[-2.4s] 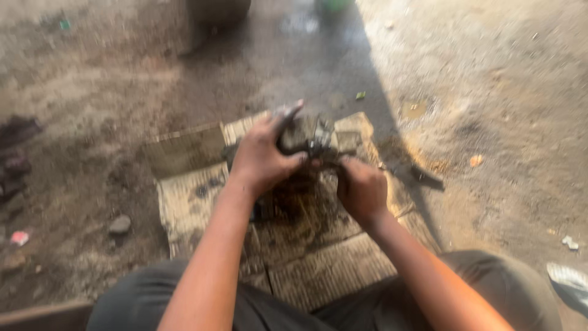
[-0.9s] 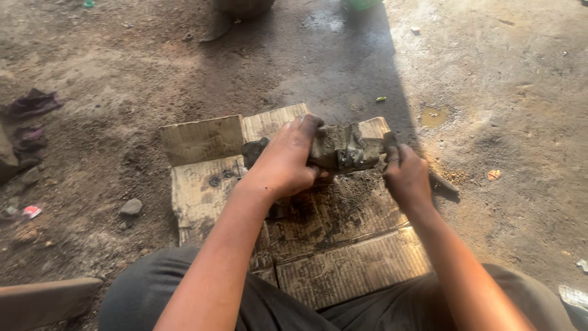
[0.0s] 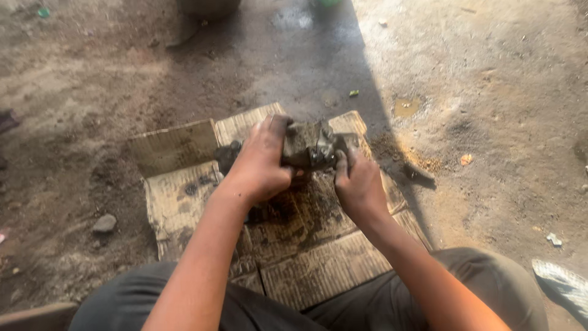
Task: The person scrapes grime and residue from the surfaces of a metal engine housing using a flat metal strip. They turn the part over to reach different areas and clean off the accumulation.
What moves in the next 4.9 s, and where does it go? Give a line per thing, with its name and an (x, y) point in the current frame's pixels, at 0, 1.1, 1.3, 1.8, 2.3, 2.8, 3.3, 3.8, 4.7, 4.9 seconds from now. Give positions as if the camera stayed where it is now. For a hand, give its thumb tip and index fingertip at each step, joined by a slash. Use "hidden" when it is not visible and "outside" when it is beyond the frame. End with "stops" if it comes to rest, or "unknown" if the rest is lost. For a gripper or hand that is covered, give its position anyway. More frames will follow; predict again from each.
flat metal scraper strip: (341, 149) (335, 143) (337, 171) (351, 148) (352, 159) (319, 185) (353, 153) (334, 164) (357, 153) (370, 130)
right hand: (343, 157)/(337, 161) (337, 155)/(333, 166) (338, 174)/(335, 179) (335, 170)/(328, 176) (354, 149)/(346, 161) (331, 177)/(331, 182) (347, 164)/(338, 163) (333, 165)/(332, 170) (351, 151)/(349, 161) (371, 133)/(366, 149)

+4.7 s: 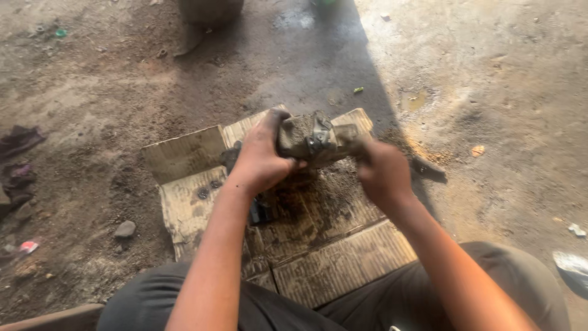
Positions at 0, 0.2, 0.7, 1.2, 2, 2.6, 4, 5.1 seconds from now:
grimy metal engine housing: (291, 144) (294, 145) (295, 142) (290, 148) (293, 147) (292, 154) (289, 153) (269, 177)
flat metal scraper strip: (361, 149) (373, 124) (356, 147) (373, 128) (365, 137) hidden (401, 121) (392, 121)
left hand: (301, 164)/(291, 118) (307, 170)/(296, 117) (307, 163)/(296, 117) (304, 168)/(294, 119) (307, 168)/(294, 122) (306, 171)/(307, 129) (316, 176)/(301, 120) (296, 194)/(293, 137)
right hand: (355, 147)/(354, 157) (374, 128)/(370, 144) (366, 153)/(363, 141) (372, 143)/(369, 139) (371, 149)/(367, 151) (365, 150)/(364, 156) (400, 124)/(391, 142) (391, 122)/(386, 140)

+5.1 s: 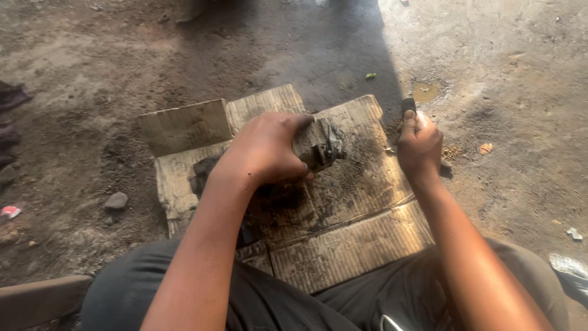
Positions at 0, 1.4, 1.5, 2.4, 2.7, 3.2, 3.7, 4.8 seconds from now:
grimy metal engine housing: (280, 156) (331, 129) (328, 129) (321, 129) (323, 131) (323, 137) (322, 136) (323, 131)
flat metal scraper strip: (408, 109) (400, 109) (401, 110) (382, 121) (381, 103) (384, 103) (386, 104) (388, 116)
left hand: (308, 175)/(308, 116) (345, 156)/(340, 112) (347, 155)/(343, 108) (333, 153)/(341, 105) (336, 150)/(347, 109) (327, 151)/(342, 105) (338, 155)/(350, 109) (339, 155)/(346, 110)
right hand: (407, 109)/(400, 128) (406, 108)/(399, 129) (402, 111)/(397, 125) (383, 127)/(376, 131) (385, 108)/(378, 114) (392, 113)/(388, 120) (389, 106)/(383, 113) (391, 116)/(383, 119)

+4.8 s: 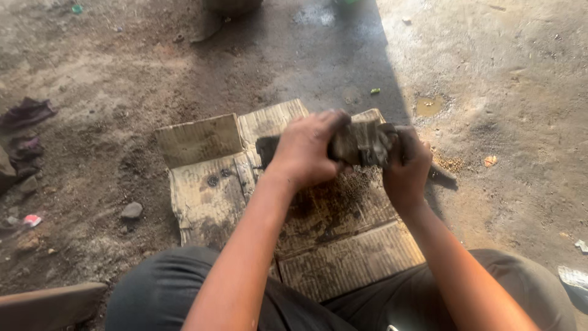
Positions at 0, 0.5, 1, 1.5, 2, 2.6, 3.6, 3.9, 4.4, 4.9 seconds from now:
grimy metal engine housing: (329, 147) (329, 146) (325, 147) (324, 149) (319, 156) (322, 158) (321, 161) (321, 165) (321, 172) (318, 175)
flat metal scraper strip: (390, 132) (389, 126) (390, 138) (388, 142) (380, 145) (385, 146) (384, 135) (388, 143) (473, 153) (471, 171)
left hand: (344, 170)/(350, 128) (347, 170)/(353, 128) (348, 172)/(349, 128) (338, 170)/(345, 124) (339, 176)/(340, 134) (341, 178)/(342, 134) (339, 178)/(343, 141) (336, 181)/(347, 142) (334, 182)/(350, 144) (342, 191)/(348, 156)
right hand: (393, 133)/(386, 135) (394, 129)/(386, 129) (393, 137)/(385, 141) (389, 146)/(382, 144) (382, 149)/(377, 153) (385, 150)/(376, 152) (389, 135)/(382, 138) (401, 137)/(398, 142) (390, 169)/(398, 175) (408, 163)/(400, 161)

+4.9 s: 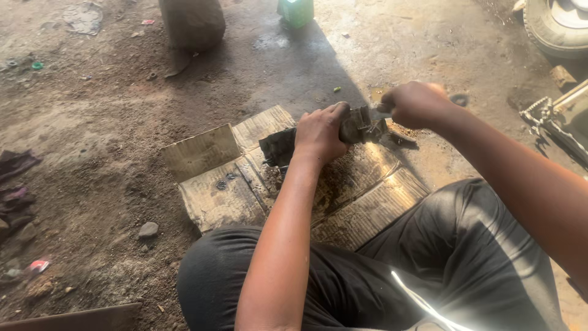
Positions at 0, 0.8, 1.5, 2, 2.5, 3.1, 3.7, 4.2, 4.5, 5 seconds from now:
flat metal scraper strip: (432, 106) (433, 98) (419, 102) (421, 91) (402, 108) (381, 111) (371, 109) (366, 105) (367, 106) (373, 112)
left hand: (346, 143)/(347, 113) (344, 141)/(346, 108) (343, 142)/(341, 110) (345, 142)/(340, 107) (338, 144)/(342, 105) (342, 143)/(346, 110) (335, 138)/(342, 108) stops
right hand: (389, 112)/(382, 114) (375, 106)/(391, 116) (378, 110)/(396, 116) (368, 110)/(371, 112) (373, 102)/(381, 111) (378, 114)/(381, 122) (374, 105)/(367, 106) (370, 107)/(363, 110) (370, 111)/(365, 106) (378, 110)/(373, 119)

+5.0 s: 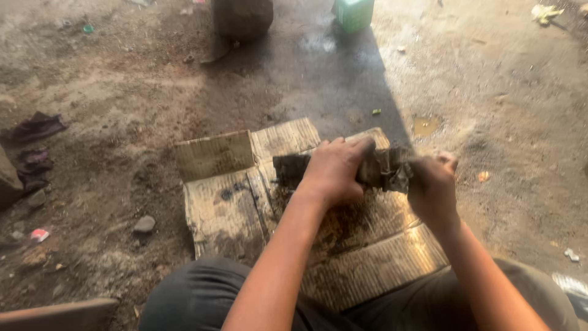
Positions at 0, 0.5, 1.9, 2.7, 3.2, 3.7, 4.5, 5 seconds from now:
flat metal scraper strip: (409, 160) (403, 154) (433, 160) (375, 183) (366, 172) (374, 163) (382, 173) (370, 176)
left hand: (356, 190)/(371, 164) (357, 187)/(372, 160) (374, 190)/(369, 141) (347, 188)/(346, 141) (348, 193)/(347, 143) (345, 190)/(347, 146) stops
right hand: (416, 160)/(407, 169) (408, 162)/(404, 163) (439, 171)/(435, 170) (373, 192)/(375, 186) (369, 176)/(372, 172) (376, 167)/(381, 169) (383, 174)/(385, 176) (377, 177)/(374, 181)

